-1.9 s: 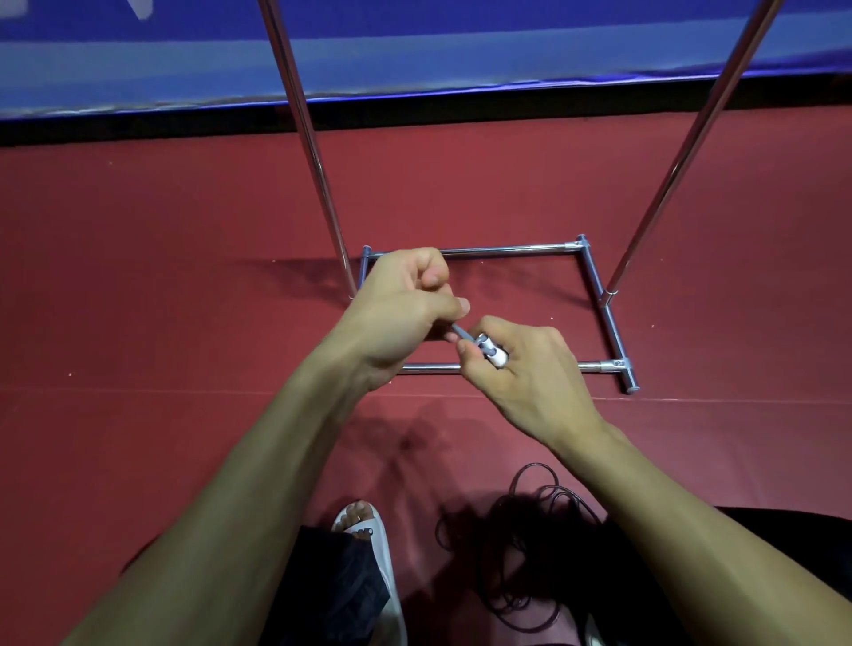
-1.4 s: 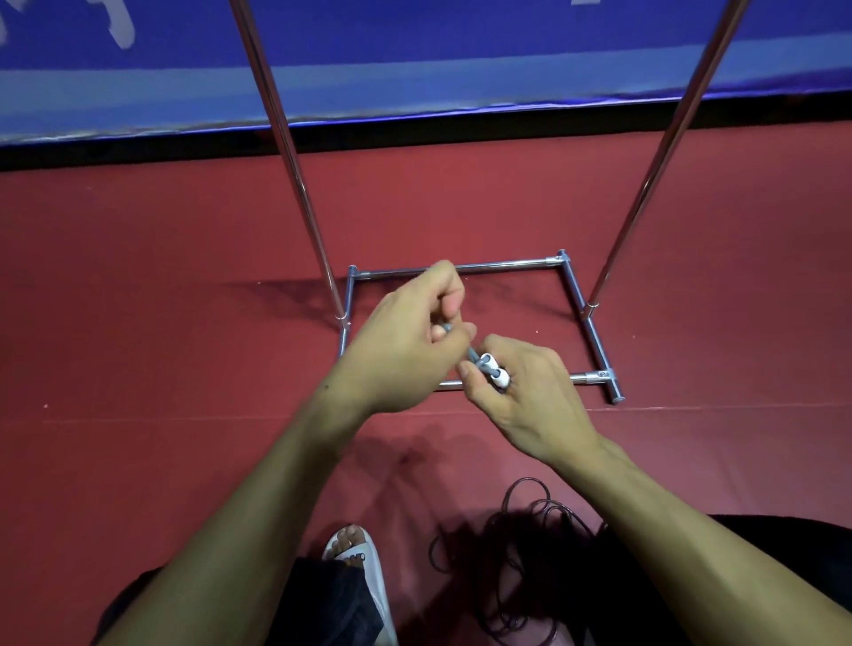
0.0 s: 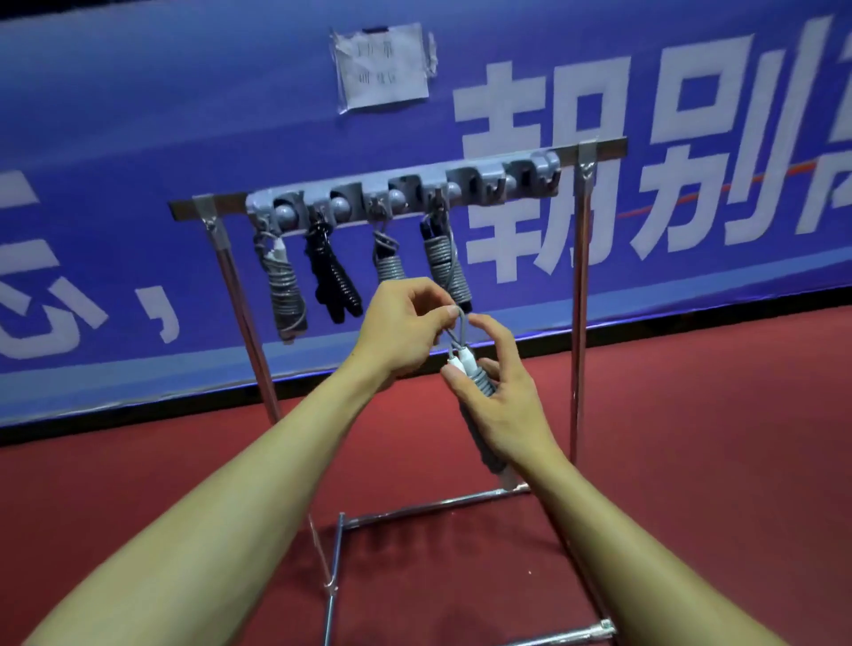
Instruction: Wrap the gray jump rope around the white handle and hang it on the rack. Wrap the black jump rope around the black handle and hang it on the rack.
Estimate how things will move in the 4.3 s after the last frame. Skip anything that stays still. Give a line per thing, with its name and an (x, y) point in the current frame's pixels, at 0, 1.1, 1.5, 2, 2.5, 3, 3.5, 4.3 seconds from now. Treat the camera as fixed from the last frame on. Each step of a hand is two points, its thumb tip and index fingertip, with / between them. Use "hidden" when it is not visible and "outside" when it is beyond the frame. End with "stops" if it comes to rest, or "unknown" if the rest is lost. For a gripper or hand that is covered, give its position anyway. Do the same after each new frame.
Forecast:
gray jump rope with white handles: (481, 405) (501, 261) stops
left hand: (450, 314)/(452, 320) (496, 180)/(502, 183) (489, 213)/(481, 201) (506, 470)/(495, 440) outside outside outside (485, 547)/(491, 571)
right hand: (443, 371)/(460, 328) (479, 238)/(495, 249) (487, 267)/(506, 239) (520, 462)/(531, 442) outside outside outside (510, 572)/(510, 551)

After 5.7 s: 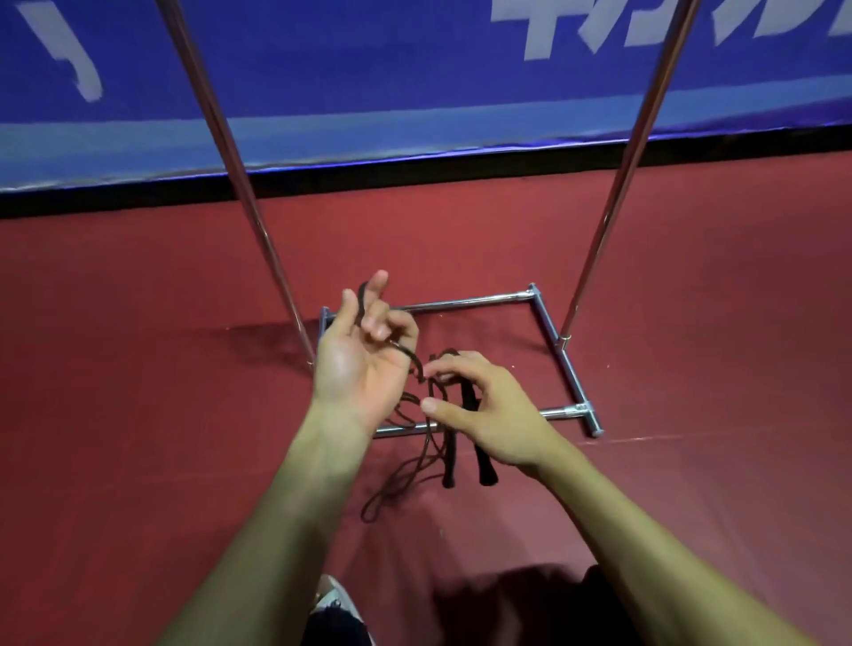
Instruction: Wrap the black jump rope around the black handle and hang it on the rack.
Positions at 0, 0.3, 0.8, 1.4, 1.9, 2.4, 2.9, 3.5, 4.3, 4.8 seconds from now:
black jump rope with black handles: (439, 420) (453, 427) (458, 426) (456, 411) (438, 428) (422, 422) (427, 429) (420, 419) (454, 374) (458, 437)
left hand: (361, 285)/(392, 275) (395, 298)/(432, 298) (429, 344)/(440, 347) (432, 379)/(427, 361) (381, 317)/(403, 341) (329, 301)/(347, 310) (322, 314)/(336, 321) (336, 352)/(355, 378) (400, 373)/(400, 404) (459, 397)/(439, 423)
right hand: (421, 404)/(419, 374) (446, 367)/(450, 375) (480, 350)/(472, 345) (488, 344)/(488, 314) (471, 373)/(473, 357) (436, 417)/(439, 369) (444, 410)/(433, 376) (453, 399)/(450, 367) (493, 379)/(477, 348) (467, 410)/(467, 364)

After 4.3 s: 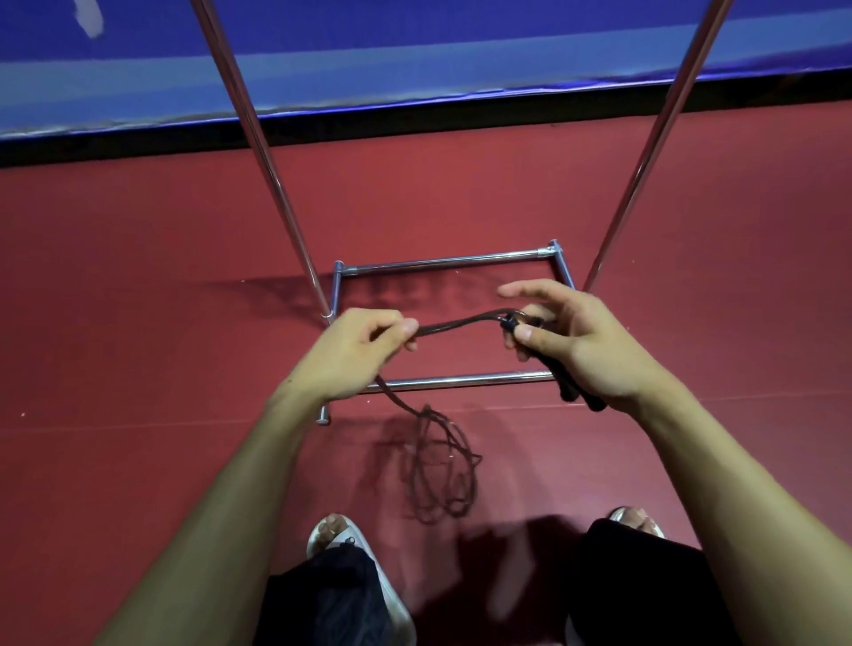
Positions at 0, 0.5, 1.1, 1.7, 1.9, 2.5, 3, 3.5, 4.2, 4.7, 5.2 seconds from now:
black jump rope with black handles: (473, 322) (475, 386) (465, 350) (454, 432) (448, 429) (474, 375) (489, 429) (465, 325) (406, 432) (516, 302) (558, 459)
left hand: (416, 323)/(415, 354) (477, 347)/(455, 374) (444, 365)/(417, 380) (464, 381)/(459, 389) (459, 391)/(465, 368) (376, 352)/(372, 362) (489, 374)/(481, 391) (401, 338)/(386, 353) (348, 306)/(345, 288) (291, 400)/(310, 341) (575, 334)/(560, 278)
right hand: (513, 331)/(497, 297) (485, 361)/(486, 314) (493, 346)/(500, 346) (445, 380)/(443, 337) (469, 354)/(469, 350) (524, 312)/(538, 322) (484, 344)/(494, 343) (541, 371)/(548, 343) (515, 254)/(517, 296) (665, 189)/(718, 239) (548, 240)/(572, 256)

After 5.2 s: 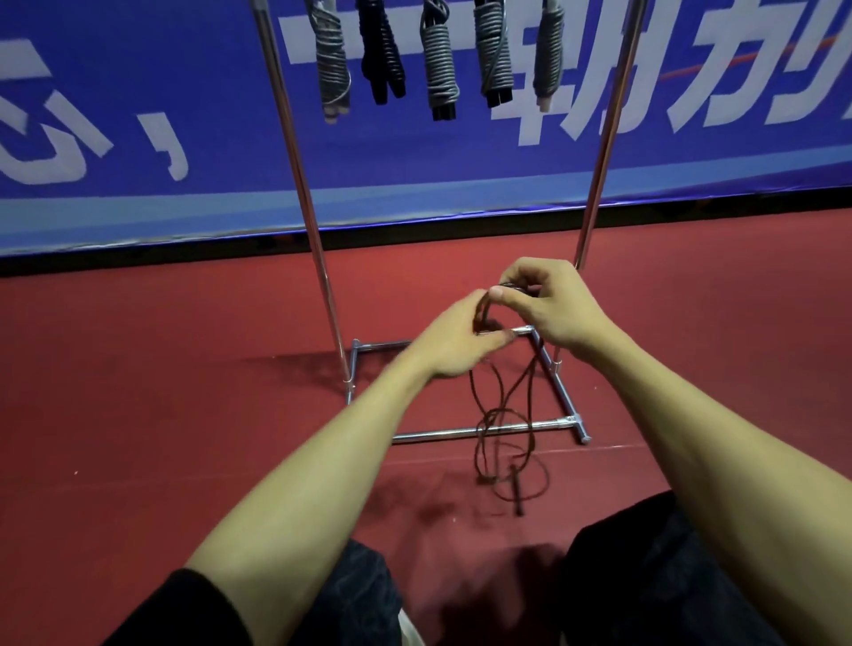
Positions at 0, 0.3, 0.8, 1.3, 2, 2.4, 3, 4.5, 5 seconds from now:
black jump rope with black handles: (506, 400) (465, 427) (459, 334) (474, 406) (499, 418) (473, 431) (443, 426) (482, 419) (512, 384)
left hand: (508, 337)/(502, 314) (448, 334)/(442, 356) (415, 340)/(393, 356) (443, 320)/(444, 321) (435, 333)/(437, 345) (445, 347)/(432, 352) (407, 327)/(396, 329) (453, 300)/(453, 317) (413, 361)/(428, 298)
right hand: (489, 293)/(499, 299) (520, 327)/(532, 329) (482, 321)/(485, 325) (447, 303)/(449, 312) (487, 294)/(495, 314) (459, 319)/(466, 326) (449, 308)/(458, 316) (436, 277)/(475, 296) (438, 304)/(457, 311)

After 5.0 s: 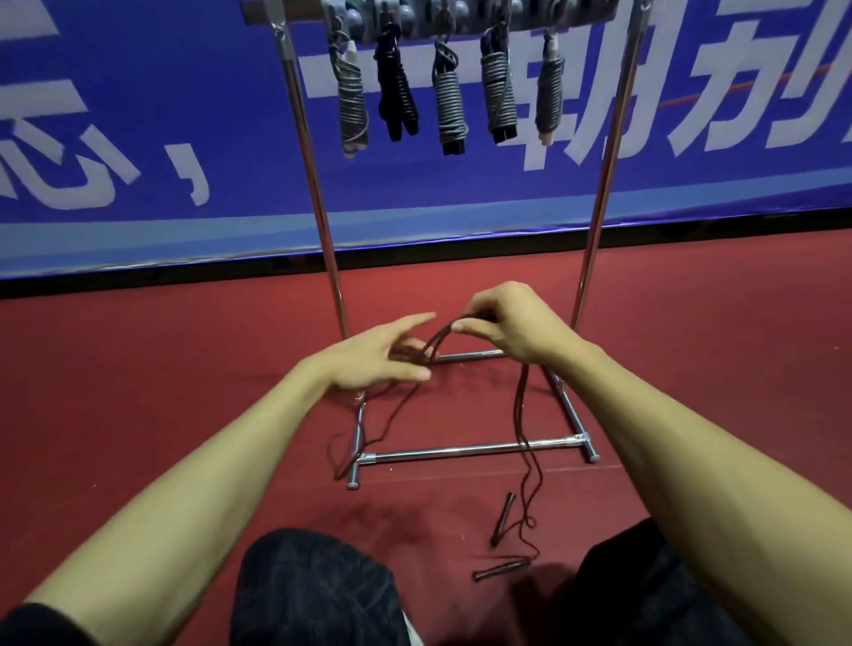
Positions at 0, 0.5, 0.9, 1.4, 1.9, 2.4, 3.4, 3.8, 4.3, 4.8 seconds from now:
black jump rope with black handles: (519, 400) (501, 331) (495, 300) (484, 310) (495, 367) (486, 330) (479, 364) (467, 371) (468, 364) (465, 362)
left hand: (426, 377)/(440, 319) (372, 343)/(380, 345) (441, 268)/(423, 301) (462, 305)/(444, 328) (497, 352)/(493, 339) (426, 293)/(396, 321) (444, 376)/(451, 373) (458, 357)/(467, 368) (445, 362)/(455, 361) (432, 351)/(446, 354)
right hand: (449, 324)/(467, 331) (525, 329)/(566, 341) (510, 319)/(550, 327) (489, 317)/(508, 330) (481, 327)/(485, 335) (522, 342)/(542, 356) (472, 374)/(467, 367) (467, 383)/(449, 346) (484, 358)/(481, 358) (477, 361)/(471, 360)

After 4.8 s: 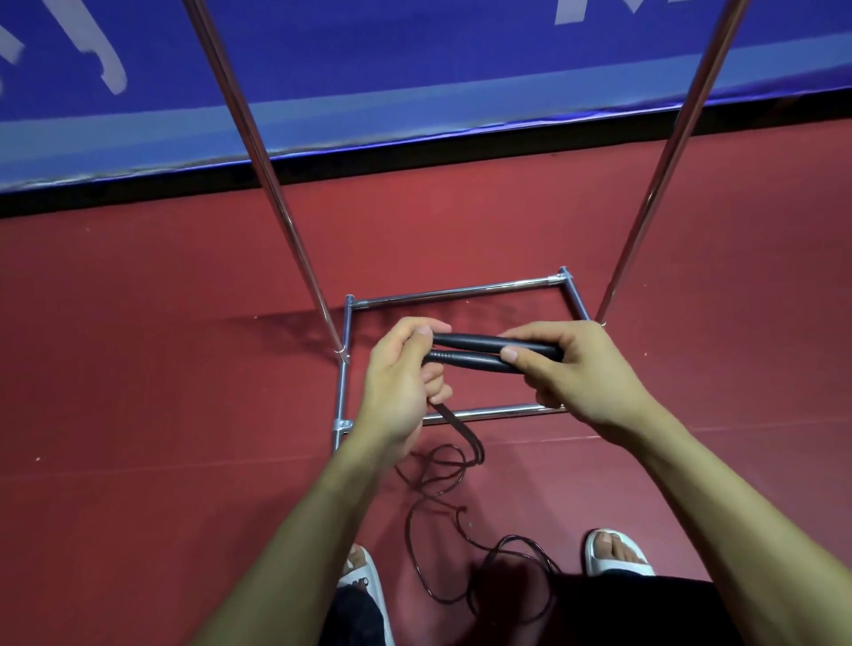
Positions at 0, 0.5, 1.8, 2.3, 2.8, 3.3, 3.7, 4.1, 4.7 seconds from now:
black jump rope with black handles: (482, 353) (480, 353) (442, 320) (484, 426) (452, 322) (429, 322) (450, 373) (460, 391) (474, 405)
left hand: (423, 331)/(449, 339) (424, 320)/(426, 346) (392, 285)/(400, 317) (451, 375)/(442, 401) (395, 300)/(414, 323) (377, 294)/(382, 321) (414, 334)/(412, 359) (428, 347)/(424, 373) (423, 342)/(421, 375)
right hand: (503, 351)/(493, 350) (500, 346)/(491, 342) (440, 361)/(458, 375) (461, 396)/(471, 393) (452, 344)/(448, 335) (417, 363)/(451, 395) (446, 321)/(461, 328) (459, 373)/(471, 367) (455, 366)/(464, 361)

